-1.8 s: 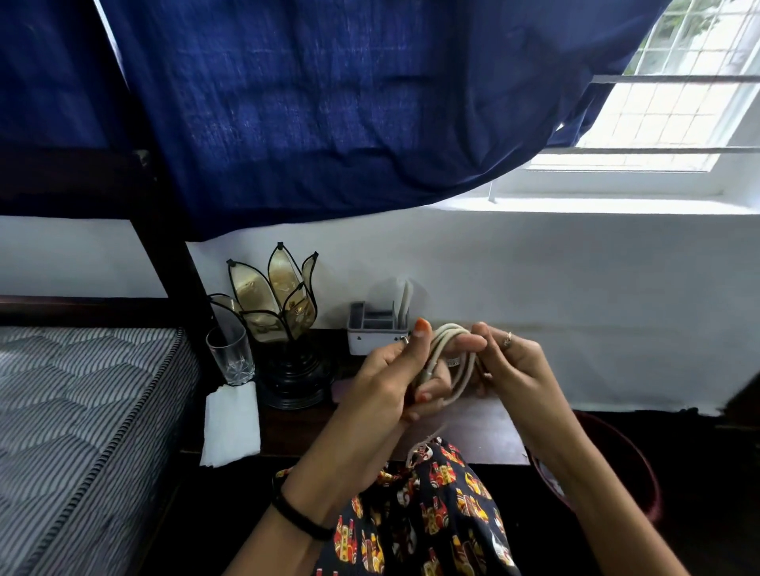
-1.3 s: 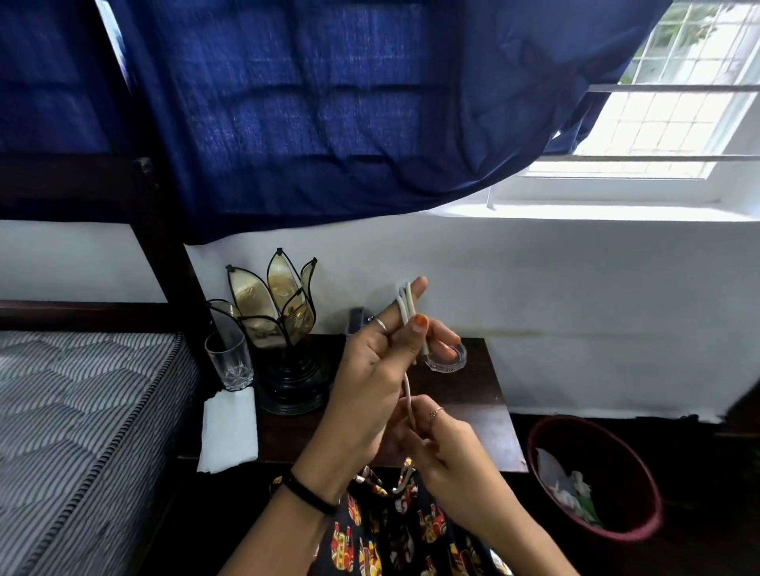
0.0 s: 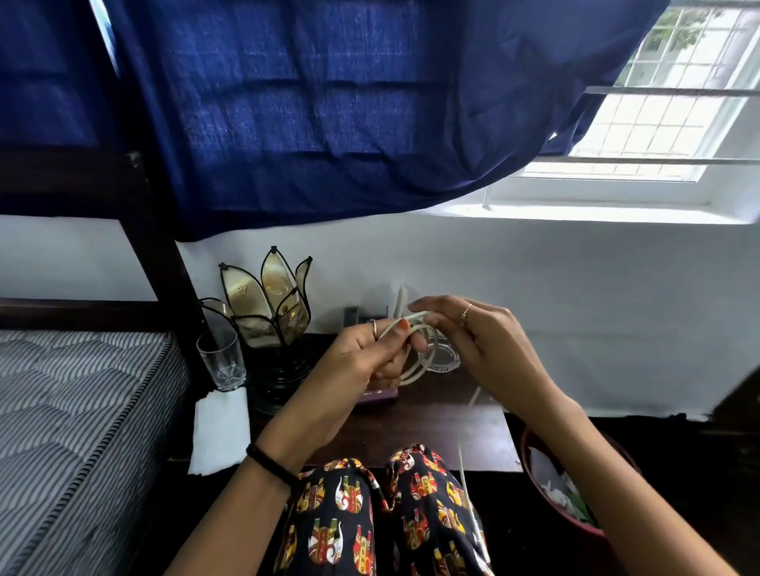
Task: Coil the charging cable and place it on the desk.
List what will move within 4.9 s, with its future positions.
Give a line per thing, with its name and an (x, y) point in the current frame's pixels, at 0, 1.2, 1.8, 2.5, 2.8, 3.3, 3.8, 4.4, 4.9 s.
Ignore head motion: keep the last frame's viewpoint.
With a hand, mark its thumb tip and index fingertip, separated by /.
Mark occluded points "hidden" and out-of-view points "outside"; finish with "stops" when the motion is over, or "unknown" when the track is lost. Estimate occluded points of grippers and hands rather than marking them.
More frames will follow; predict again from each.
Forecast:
white charging cable: (412, 344) (427, 378) (447, 419) (425, 406) (427, 416) (424, 425) (417, 418) (420, 438) (411, 433)
left hand: (407, 318)/(425, 350) (438, 385)/(441, 395) (436, 364)/(430, 410) (405, 362)/(412, 394) (408, 377)/(426, 399) (405, 384)/(426, 394) (397, 382)/(418, 394) (405, 375)/(433, 413) (406, 374)/(408, 400)
right hand: (431, 308)/(412, 301) (415, 422)/(418, 410) (437, 367)/(435, 374) (445, 384)/(405, 406) (435, 390)/(409, 404) (442, 391)/(410, 414) (438, 404)/(407, 418) (436, 416)/(429, 423) (441, 401)/(424, 400)

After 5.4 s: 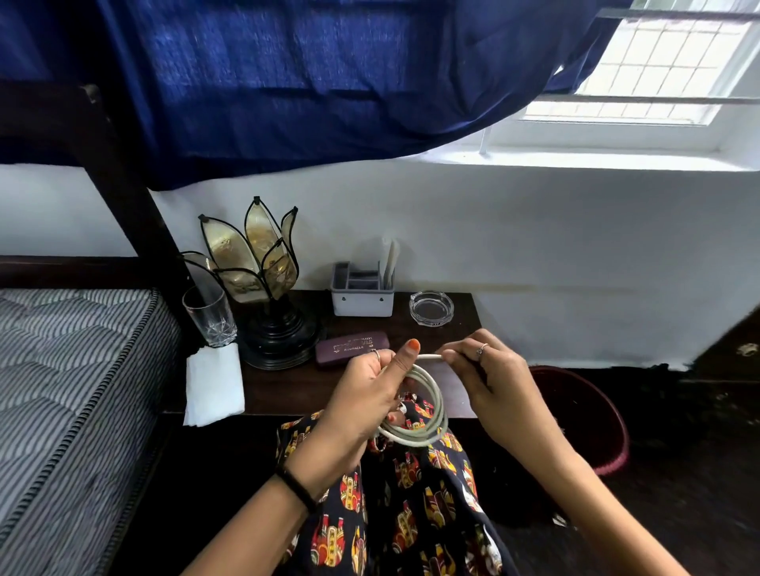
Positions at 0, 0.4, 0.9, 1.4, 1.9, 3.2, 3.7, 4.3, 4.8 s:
white charging cable: (414, 404) (418, 383) (417, 381) (407, 377) (401, 374) (398, 359) (403, 360) (409, 359) (409, 356)
left hand: (418, 341)/(421, 369) (406, 323)/(416, 349) (401, 323)/(409, 351) (387, 316)/(401, 344) (380, 317)/(391, 346) (380, 342)/(395, 344) (386, 343)/(392, 356) (404, 351)/(411, 355) (413, 371)/(414, 345)
right hand: (446, 353)/(435, 351) (436, 375)/(419, 386) (440, 369)/(415, 374) (426, 381)/(400, 374) (414, 377)/(384, 386) (409, 382)/(396, 381) (383, 402)/(392, 383) (406, 372)/(400, 381) (425, 366)/(425, 347)

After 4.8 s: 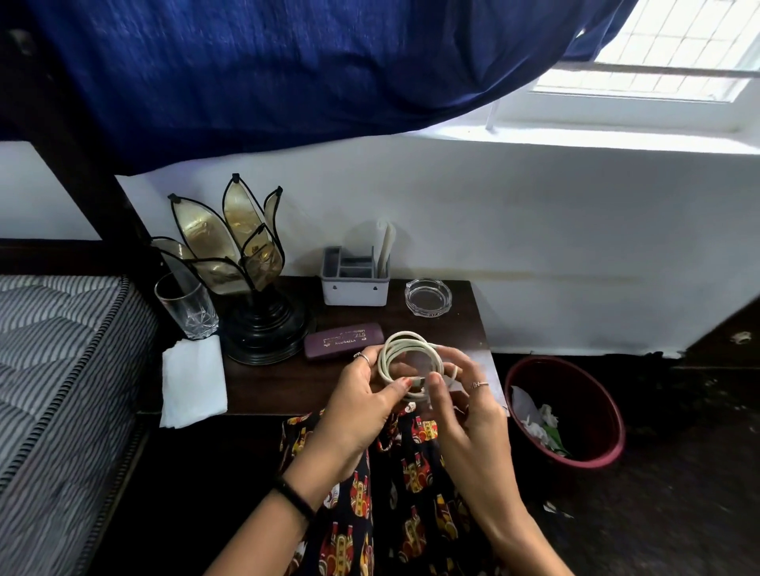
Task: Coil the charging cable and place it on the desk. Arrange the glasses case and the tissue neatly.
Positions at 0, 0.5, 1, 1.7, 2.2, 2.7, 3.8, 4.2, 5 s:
white charging cable: (410, 365) (429, 362) (434, 351) (436, 348) stops
purple glasses case: (343, 342) (343, 342) (343, 342) (343, 342) (343, 342) (347, 340) (369, 315) stops
left hand: (414, 379)/(415, 350) (427, 374)/(432, 354) (428, 352)/(435, 348) (426, 346)/(418, 340) (419, 341)/(403, 326) (334, 359)/(321, 315) (349, 331)/(347, 296) (253, 374)/(246, 341) (198, 392)/(179, 386)
right hand: (429, 376)/(428, 353) (450, 369)/(456, 341) (451, 356)/(446, 348) (449, 349)/(447, 340) (457, 346)/(457, 333) (384, 352)/(390, 332) (382, 337)/(392, 318) (294, 356)/(290, 343) (198, 394)/(195, 398)

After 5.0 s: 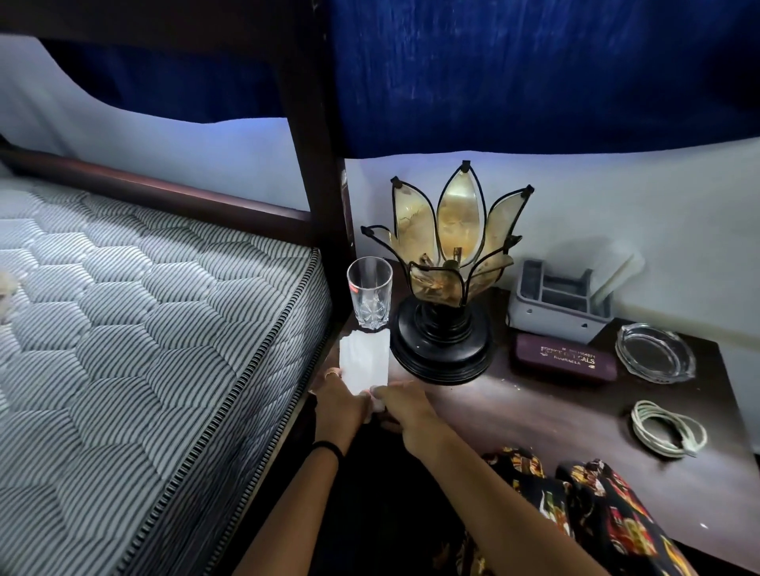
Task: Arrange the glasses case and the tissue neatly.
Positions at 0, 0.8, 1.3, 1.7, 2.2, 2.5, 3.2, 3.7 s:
white folded tissue: (365, 362) (491, 403) (589, 405) (616, 389) (584, 333) (593, 273) (573, 264) (547, 259)
left hand: (369, 393)/(348, 378) (452, 362)/(496, 391) (587, 392)/(570, 378) (600, 385)/(541, 331) (562, 342)/(555, 316) (539, 329)/(527, 318) (523, 337)/(526, 327) (520, 337)/(521, 329)
right hand: (369, 397)/(367, 401) (541, 439)/(505, 411) (657, 435)/(627, 402) (653, 399)/(657, 373) (595, 345)/(591, 325) (604, 280)/(595, 262) (585, 267)/(581, 247) (547, 264)/(543, 262)

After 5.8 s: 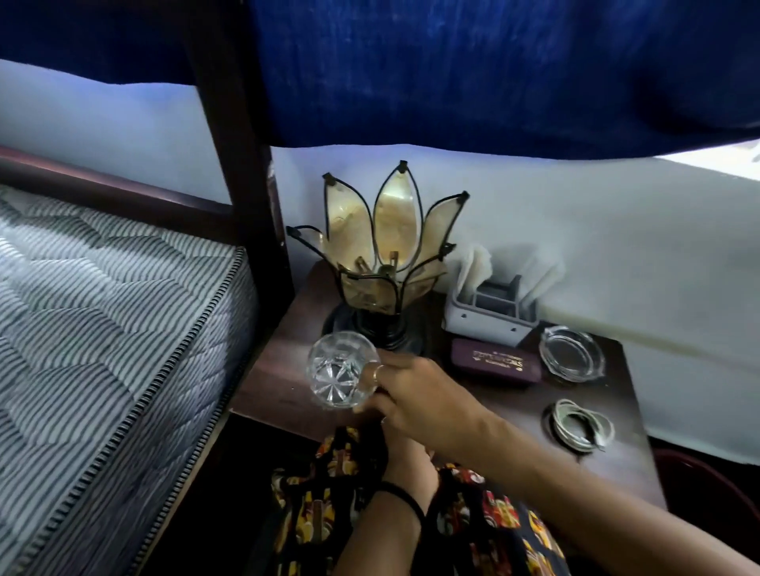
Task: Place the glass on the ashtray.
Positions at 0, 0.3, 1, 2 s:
clear drinking glass: (341, 371) (481, 381) (606, 321) (593, 337)
right hand: (364, 390)/(366, 387) (499, 420)/(494, 405) (602, 334)/(617, 338) (592, 342)/(601, 341)

